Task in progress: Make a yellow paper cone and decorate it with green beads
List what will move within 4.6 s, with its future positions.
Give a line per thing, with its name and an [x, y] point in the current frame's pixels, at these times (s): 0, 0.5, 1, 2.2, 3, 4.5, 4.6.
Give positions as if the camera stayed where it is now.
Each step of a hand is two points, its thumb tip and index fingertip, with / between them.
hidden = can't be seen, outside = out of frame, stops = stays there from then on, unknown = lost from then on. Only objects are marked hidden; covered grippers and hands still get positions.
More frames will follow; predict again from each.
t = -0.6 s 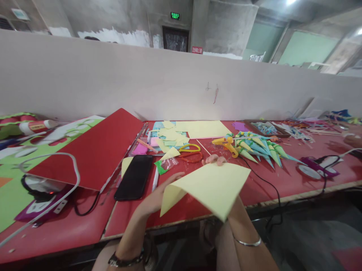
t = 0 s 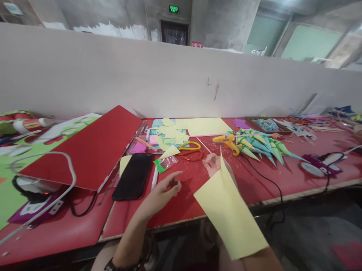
yellow paper sheet: hidden hidden [187, 195] [185, 187] [185, 187] [186, 195] [186, 197]
left hand: [183, 185]/[184, 174] [193, 188]/[193, 175] [178, 177]/[179, 183] [177, 171]/[181, 168] [179, 172]/[183, 174] [184, 182]/[183, 185] [185, 182]/[184, 187]

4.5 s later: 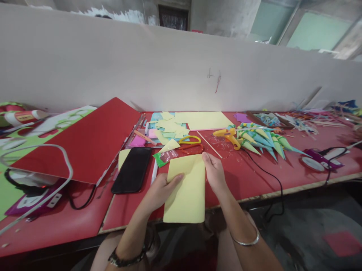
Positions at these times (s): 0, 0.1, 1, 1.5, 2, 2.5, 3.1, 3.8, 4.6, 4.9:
yellow paper sheet: [186, 189] [185, 191] [185, 181] [181, 181] [178, 177] [174, 171] [170, 169] [163, 163] [175, 199] [176, 202]
left hand: [184, 176]/[182, 179] [185, 176]/[184, 181] [184, 176]/[185, 179] [179, 175]/[181, 177] [176, 173]/[179, 175] [173, 170]/[176, 169] [168, 166]/[171, 165] [162, 163]/[164, 161] [179, 175]/[181, 180] [177, 175]/[178, 182]
right hand: [203, 153]/[204, 166] [203, 154]/[199, 165] [196, 161]/[190, 169] [195, 165]/[189, 181] [192, 168]/[201, 182] [189, 173]/[198, 186] [185, 179]/[197, 199] [191, 168]/[199, 182] [182, 176]/[182, 180] [184, 175]/[185, 182]

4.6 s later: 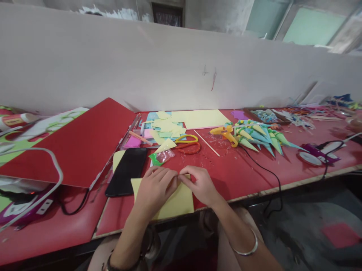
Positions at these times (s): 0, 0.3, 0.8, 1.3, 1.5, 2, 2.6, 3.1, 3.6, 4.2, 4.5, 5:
yellow paper sheet: [171, 200] [172, 204] [182, 193] [180, 189] [186, 194] [187, 202] [179, 190] [174, 201] [188, 187] [187, 201] [186, 198] [176, 189]
left hand: [175, 175]/[177, 180] [173, 176]/[174, 183] [150, 173]/[152, 178] [164, 175]/[158, 191] [173, 176]/[171, 185] [174, 178]/[170, 191] [161, 174]/[159, 183] [172, 176]/[171, 183] [149, 171]/[152, 175] [175, 176]/[172, 186] [174, 175]/[174, 179] [160, 171]/[161, 174]
right hand: [178, 176]/[178, 180] [179, 176]/[181, 183] [198, 163]/[201, 170] [197, 162]/[198, 169] [191, 165]/[187, 166] [187, 178]/[186, 181] [200, 162]/[198, 163] [179, 178]/[179, 184] [199, 168]/[201, 174] [182, 177]/[180, 181] [185, 177]/[183, 181] [199, 169]/[197, 170]

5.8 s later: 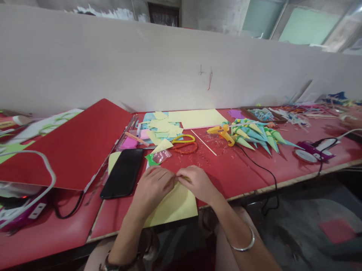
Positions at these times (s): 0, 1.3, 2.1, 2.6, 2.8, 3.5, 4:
yellow paper sheet: [171, 204] [172, 172] [176, 183] [176, 184] [176, 184] [175, 187] [178, 175]
left hand: [173, 176]/[172, 182] [166, 170]/[166, 169] [172, 198]/[173, 176] [174, 195]/[172, 178] [175, 196]/[173, 179] [168, 191]/[171, 173] [160, 166]/[158, 162]
right hand: [177, 178]/[176, 182] [173, 185]/[173, 168] [164, 210]/[174, 184] [165, 210]/[175, 187] [166, 210]/[175, 188] [174, 193]/[175, 185] [192, 165]/[185, 160]

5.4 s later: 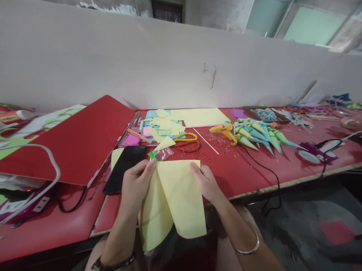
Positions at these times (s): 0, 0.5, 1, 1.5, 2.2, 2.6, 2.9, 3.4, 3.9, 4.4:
yellow paper sheet: [174, 197] [185, 173] [180, 177] [185, 175] [205, 163] [211, 161] [208, 164] [202, 166] [190, 167] [186, 174]
yellow paper half sheet: hidden hidden hidden hidden hidden [139, 167] [147, 158] [159, 153] stops
left hand: [156, 163]/[151, 176] [158, 165]/[157, 159] [148, 158]/[148, 171] [137, 159]/[138, 168] [119, 158]/[122, 171] [113, 158]/[115, 174] [127, 155]/[126, 161] [141, 159]/[125, 146] [174, 169]/[169, 153] [169, 171]/[168, 158]
right hand: [190, 162]/[185, 176] [208, 152]/[203, 163] [209, 151]/[204, 163] [214, 149]/[208, 159] [225, 146]/[217, 149] [231, 144]/[223, 146] [225, 145]/[217, 148] [217, 148]/[209, 151] [210, 152]/[210, 145] [203, 175]/[189, 178]

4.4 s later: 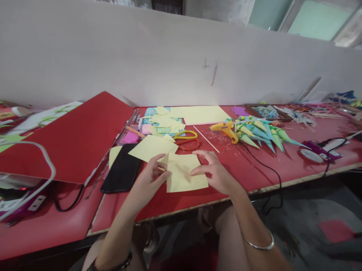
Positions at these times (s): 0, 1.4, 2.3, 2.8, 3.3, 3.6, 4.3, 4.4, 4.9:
yellow paper sheet: [186, 172] [191, 180] stops
left hand: [168, 170]/[167, 157] [177, 192]/[183, 177] [182, 197]/[181, 171] [183, 199]/[181, 172] [181, 199]/[181, 173] [181, 198]/[182, 176] [181, 200]/[183, 179] stops
right hand: [203, 173]/[188, 177] [198, 180]/[200, 187] [190, 171]/[194, 178] stops

